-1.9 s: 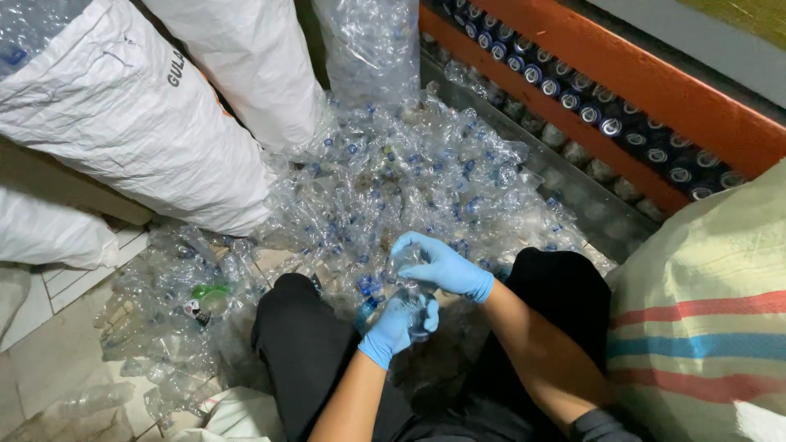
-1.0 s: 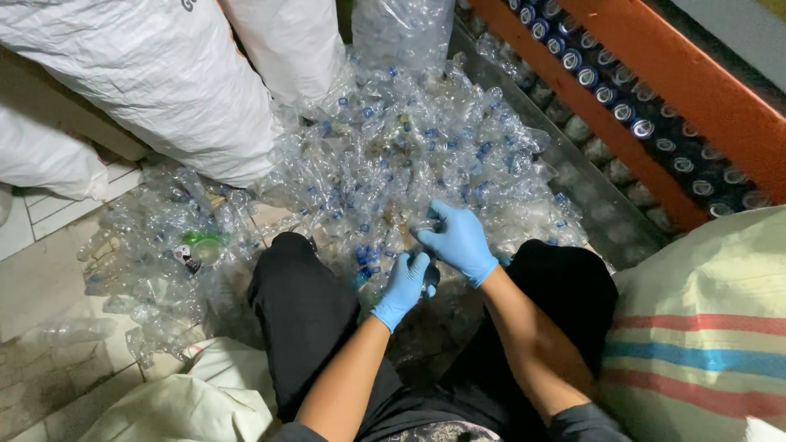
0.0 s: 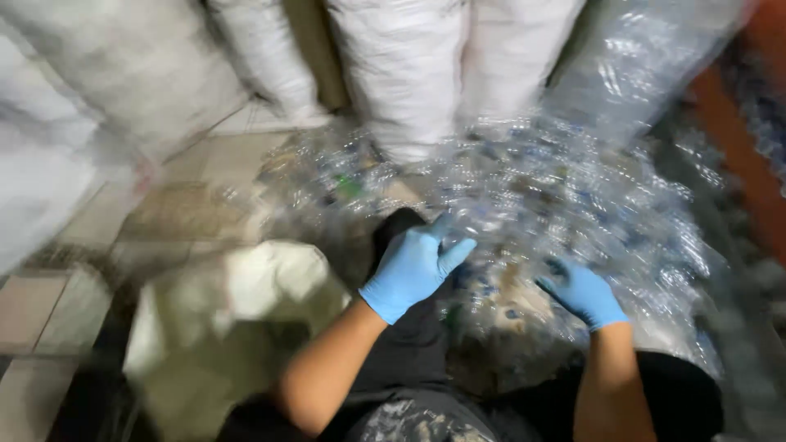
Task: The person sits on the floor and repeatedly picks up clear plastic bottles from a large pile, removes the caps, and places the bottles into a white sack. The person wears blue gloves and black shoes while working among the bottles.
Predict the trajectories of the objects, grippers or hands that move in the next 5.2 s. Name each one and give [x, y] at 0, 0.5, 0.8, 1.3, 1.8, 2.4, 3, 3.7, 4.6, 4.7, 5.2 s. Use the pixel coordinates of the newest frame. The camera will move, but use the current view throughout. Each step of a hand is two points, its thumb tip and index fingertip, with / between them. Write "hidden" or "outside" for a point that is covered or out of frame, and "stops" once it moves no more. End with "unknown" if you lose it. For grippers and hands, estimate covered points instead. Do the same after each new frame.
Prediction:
clear plastic bottle: [464, 227] [252, 297] [254, 326] hidden hidden hidden hidden hidden hidden hidden hidden
left hand: [473, 244]/[457, 222] [253, 316]/[227, 305] [256, 341]/[231, 342] [296, 320]/[287, 293] [499, 214]/[492, 212] [510, 184]/[498, 176] [496, 202]/[525, 177] [534, 297]/[539, 285] [539, 323]/[549, 315] [547, 320]/[545, 284] [548, 312]/[557, 274]
right hand: [537, 279]/[547, 263] [542, 288]/[549, 273] [541, 305]/[544, 296] [521, 300]/[527, 288] [495, 309]/[502, 304] [466, 261]/[471, 262] [506, 225]/[513, 226] [583, 269]/[588, 268] [556, 270]/[558, 273] [578, 261]/[577, 265] [600, 261]/[596, 263]

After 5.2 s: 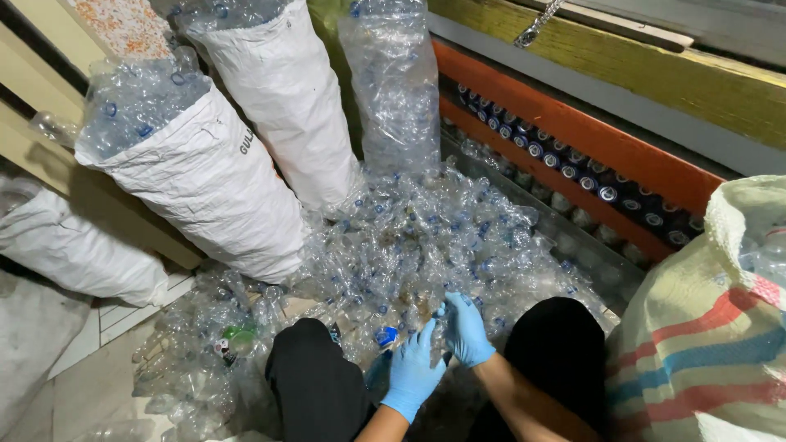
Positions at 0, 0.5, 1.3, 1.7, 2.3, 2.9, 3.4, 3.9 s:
clear plastic bottle: [440, 334] [419, 353] [435, 332] [424, 335] [409, 332] outside hidden hidden
left hand: [443, 357]/[430, 322] [413, 341]/[430, 356] [439, 360]/[427, 313] [431, 352]/[419, 347] [419, 352]/[404, 344] outside outside [283, 390]/[276, 351]
right hand: [449, 295]/[448, 298] [423, 334]/[429, 322] [446, 287]/[452, 295] [424, 307]/[432, 303] [423, 296]/[416, 289] [429, 287]/[417, 288] [430, 290]/[417, 296] [409, 319]/[400, 319]

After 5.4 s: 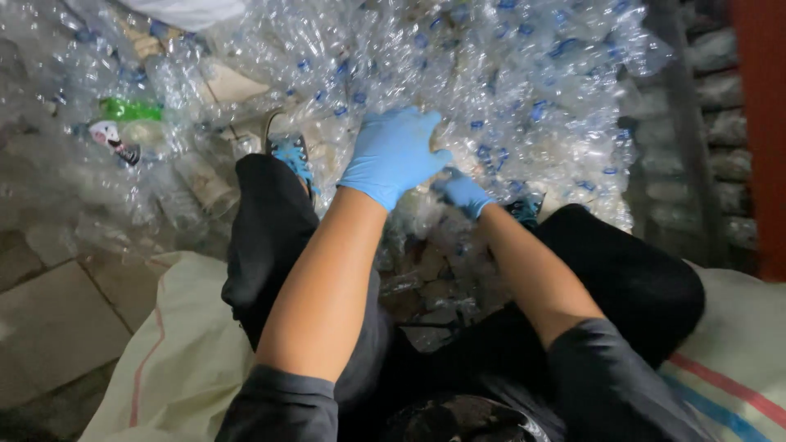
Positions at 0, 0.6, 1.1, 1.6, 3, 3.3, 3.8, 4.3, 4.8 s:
clear plastic bottle: hidden [527, 142] [531, 187] [512, 163] [523, 193] [495, 169] [486, 162] [486, 155] [240, 353]
left hand: [442, 151]/[429, 134] [520, 167]/[516, 107] [489, 221]/[497, 194] [497, 190]/[490, 172] [532, 212]/[512, 215] [503, 190]/[473, 163] [492, 176]/[463, 158] [489, 175]/[456, 160] [220, 371]/[178, 353]
right hand: [433, 182]/[441, 171] [587, 144]/[588, 102] [519, 204]/[541, 179] [509, 189]/[526, 146] [549, 174]/[544, 151] [524, 149]/[530, 159] [516, 147]/[517, 175] [518, 155]/[511, 150] [462, 189]/[451, 138]

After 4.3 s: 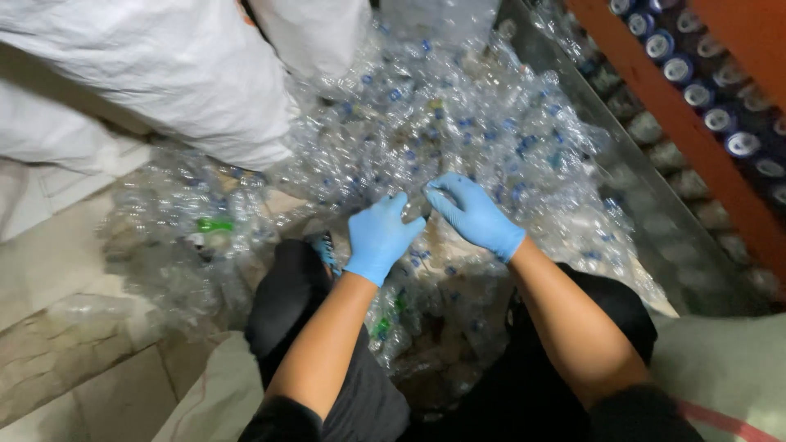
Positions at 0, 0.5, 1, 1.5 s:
clear plastic bottle: [415, 204] [205, 336] outside hidden
left hand: [427, 220]/[401, 213] [193, 351]/[165, 333] outside outside
right hand: [427, 197]/[429, 196] [406, 234]/[395, 198] [445, 247]/[444, 231] [443, 264]/[447, 245]

